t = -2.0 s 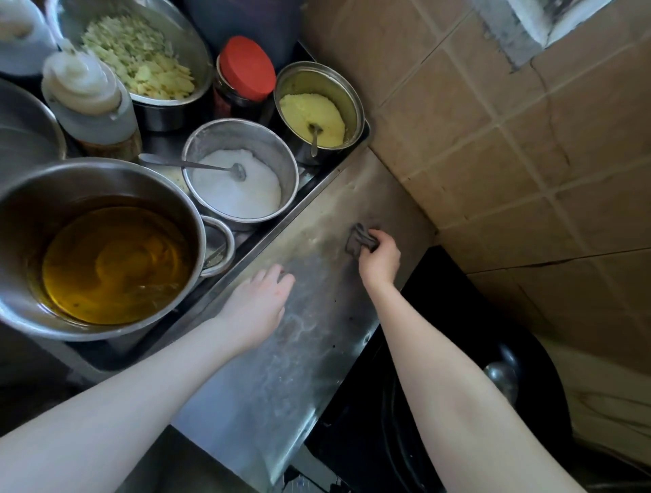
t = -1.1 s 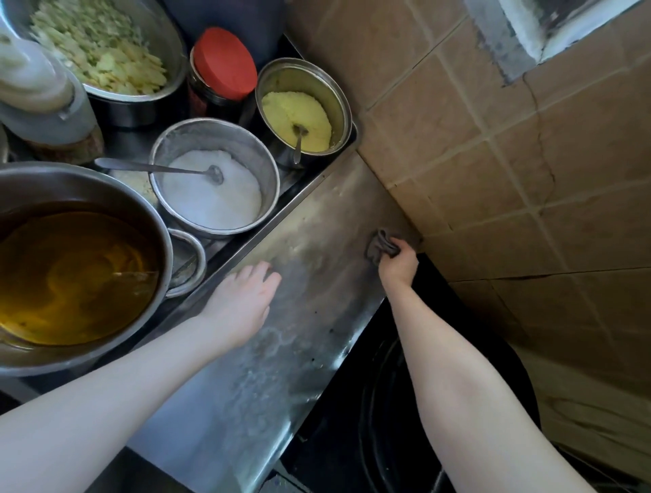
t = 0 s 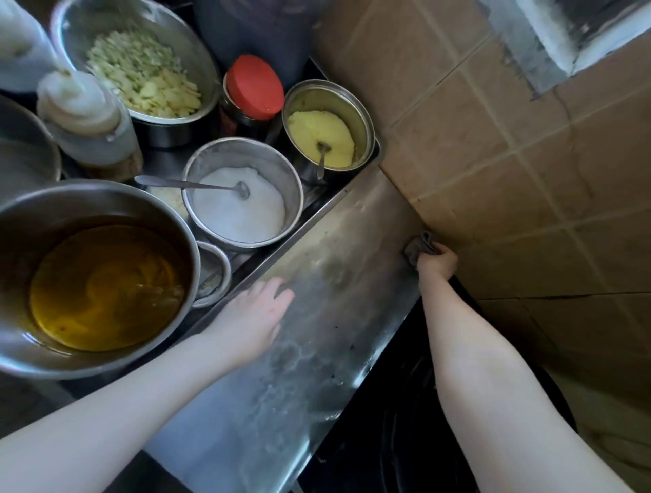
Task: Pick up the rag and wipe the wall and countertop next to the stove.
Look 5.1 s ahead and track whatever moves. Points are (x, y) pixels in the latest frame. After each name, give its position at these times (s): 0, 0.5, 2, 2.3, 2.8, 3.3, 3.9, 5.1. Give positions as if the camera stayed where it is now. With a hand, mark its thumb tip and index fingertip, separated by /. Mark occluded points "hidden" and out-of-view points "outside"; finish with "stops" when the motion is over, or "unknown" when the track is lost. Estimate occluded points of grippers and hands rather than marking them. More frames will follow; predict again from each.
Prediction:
gray rag: (419, 247) (351, 205) (333, 341) (309, 381) (239, 434) (187, 399) (216, 352) (283, 336)
left hand: (275, 317)/(288, 293) (262, 334)/(276, 312) (240, 390)/(257, 358) (207, 423)/(228, 384) (102, 481)/(132, 438) (62, 485)/(92, 438) (106, 453)/(132, 408) (187, 391)/(205, 355)
right hand: (425, 255)/(426, 250) (364, 215)/(360, 203) (342, 365)/(342, 333) (314, 409)/(317, 374) (242, 461)/(244, 425) (177, 444)/(177, 404) (228, 383)/(219, 348) (291, 358)/(290, 328)

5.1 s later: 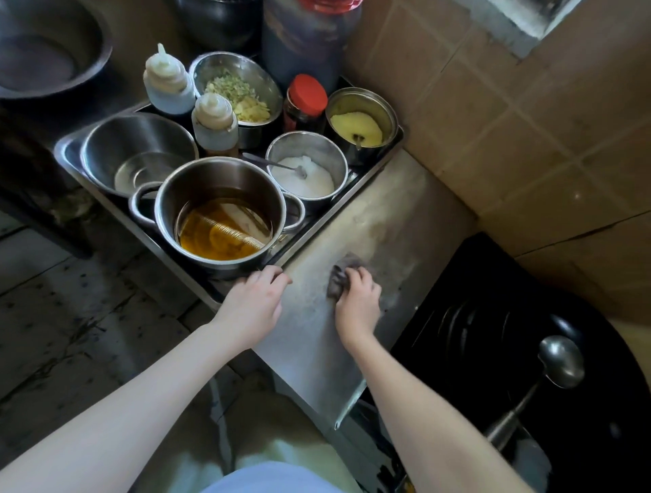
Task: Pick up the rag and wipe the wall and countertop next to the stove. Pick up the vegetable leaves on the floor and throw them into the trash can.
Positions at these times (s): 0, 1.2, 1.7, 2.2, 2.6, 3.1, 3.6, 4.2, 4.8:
gray rag: (342, 278) (329, 319) (329, 319) (329, 319) (329, 319) (329, 319) (329, 319) hidden hidden
left hand: (282, 294)/(291, 273) (317, 296)/(333, 276) (345, 303)/(367, 290) (396, 307)/(418, 296) (471, 303)/(500, 291) (582, 338)/(606, 322) (615, 360)/(638, 350) outside outside
right hand: (350, 290)/(347, 269) (367, 324)/(378, 301) (387, 349)/(406, 332) (460, 382)/(474, 356) (548, 412)/(564, 388) outside outside outside outside

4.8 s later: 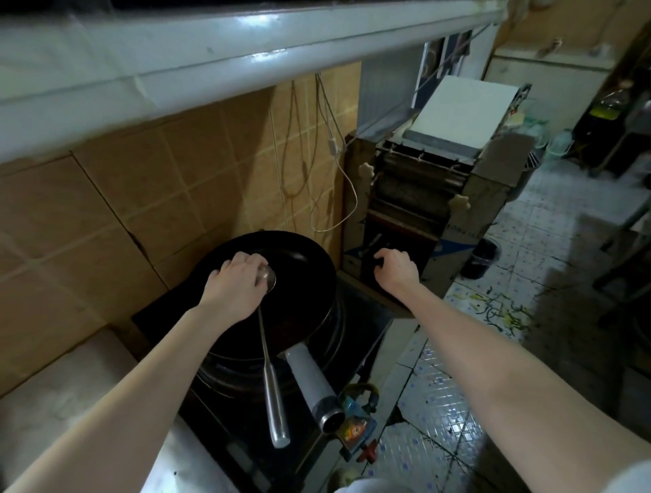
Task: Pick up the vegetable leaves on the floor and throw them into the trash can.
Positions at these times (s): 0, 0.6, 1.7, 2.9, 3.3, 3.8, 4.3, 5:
left hand: (263, 274)/(266, 260) (283, 272)/(286, 257) (479, 217)/(476, 209) (580, 221)/(577, 218) (565, 219)/(561, 219) (533, 244)/(534, 244) (481, 288)/(483, 286) (462, 296)/(462, 296)
right hand: (378, 266)/(375, 252) (402, 272)/(398, 258) (572, 256)/(565, 247) (647, 257)/(643, 253) (617, 254)/(616, 254) (578, 271)/(577, 271) (532, 306)/(532, 303) (512, 314)/(512, 309)

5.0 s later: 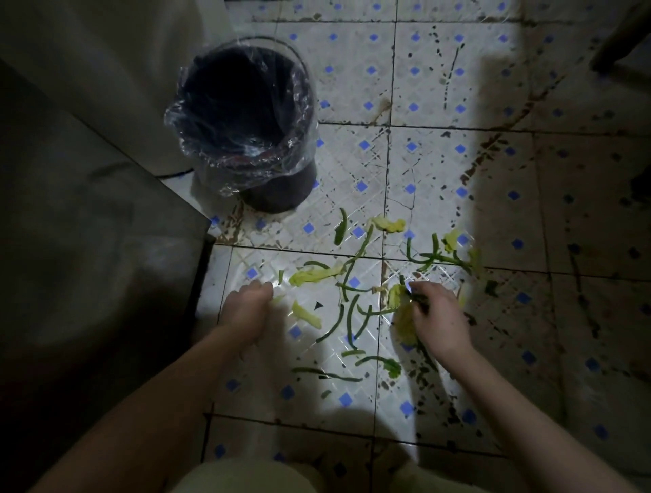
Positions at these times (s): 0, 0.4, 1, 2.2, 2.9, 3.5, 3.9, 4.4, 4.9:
bunch of pale yellow-green leaves: (315, 273) (319, 273) (328, 281) (315, 317) (307, 318) (271, 330) (280, 330) stops
handful of green beans: (351, 317) (351, 317) (351, 317) (351, 317) (351, 317) (340, 315) (329, 326) (344, 327) (347, 328)
left hand: (262, 300)/(267, 297) (298, 281)/(298, 268) (306, 294)/(310, 285) (295, 321)/(299, 312) (289, 320)/(297, 305) (253, 344)/(259, 324) (261, 336)/(270, 322) (268, 331)/(274, 323) (266, 336)/(269, 325)
right hand: (415, 305)/(411, 282) (415, 305)/(411, 283) (418, 316)/(413, 298) (417, 326)/(411, 312) (393, 335)/(387, 318) (323, 327)/(349, 303) (351, 347)/(330, 319) (374, 346)/(354, 322) (354, 352)/(351, 320)

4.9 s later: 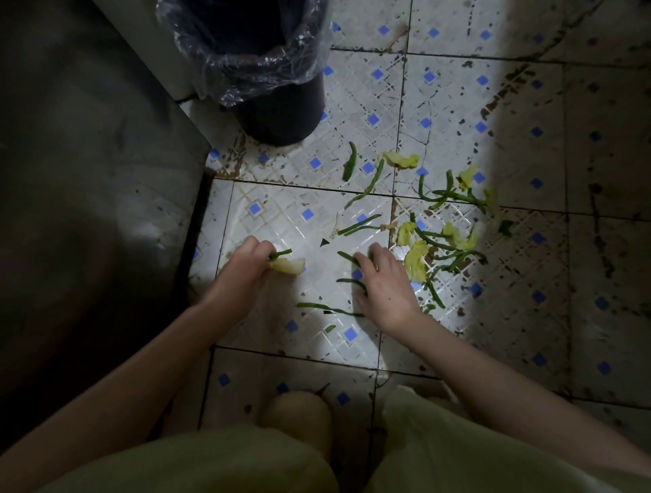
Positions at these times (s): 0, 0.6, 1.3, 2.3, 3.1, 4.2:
bunch of pale yellow-green leaves: (287, 264) (283, 269) (292, 275) (289, 252) (250, 41) (241, 44)
handful of green beans: (353, 266) (349, 280) (363, 303) (364, 258) (347, 80) outside
left hand: (271, 267)/(274, 256) (266, 271)/(271, 262) (274, 272)/(282, 263) (273, 250)/(277, 241) (200, 54)/(213, 17) (202, 7)/outside
right hand: (360, 288)/(359, 257) (368, 286)/(352, 275) (361, 318)/(362, 288) (381, 265)/(365, 242) (363, 82)/(346, 63) outside

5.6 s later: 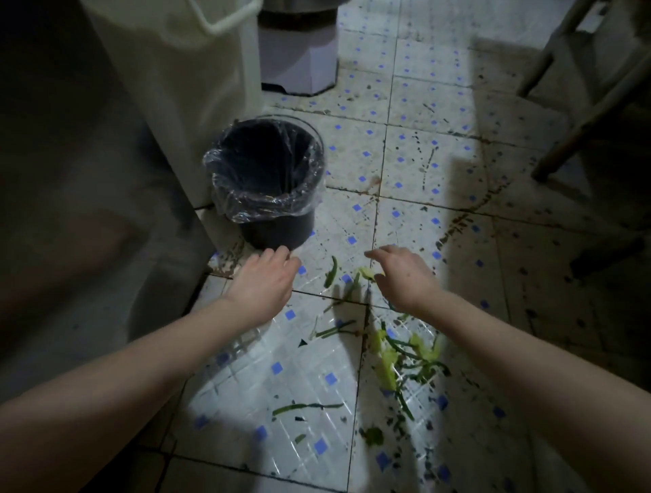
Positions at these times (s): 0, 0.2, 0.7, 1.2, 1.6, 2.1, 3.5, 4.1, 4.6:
long thin green beans: (306, 407) (306, 407) (306, 407) (320, 416) (325, 430) (328, 429) (327, 338) (348, 336) (331, 346)
left hand: (291, 277)/(295, 261) (299, 314)/(303, 298) (297, 422)/(296, 390) (268, 422)/(286, 421) (286, 433)/(300, 424) (274, 450)/(292, 437) (307, 323)/(311, 317) (328, 332)/(337, 320) (310, 336)/(320, 328)
right hand: (378, 272)/(366, 246) (399, 314)/(380, 286) (406, 385)/(383, 349) (418, 383)/(398, 353) (415, 379)/(402, 350) (420, 379)/(403, 351) (410, 375)/(395, 349) (403, 375)/(388, 354) (377, 435)/(373, 388)

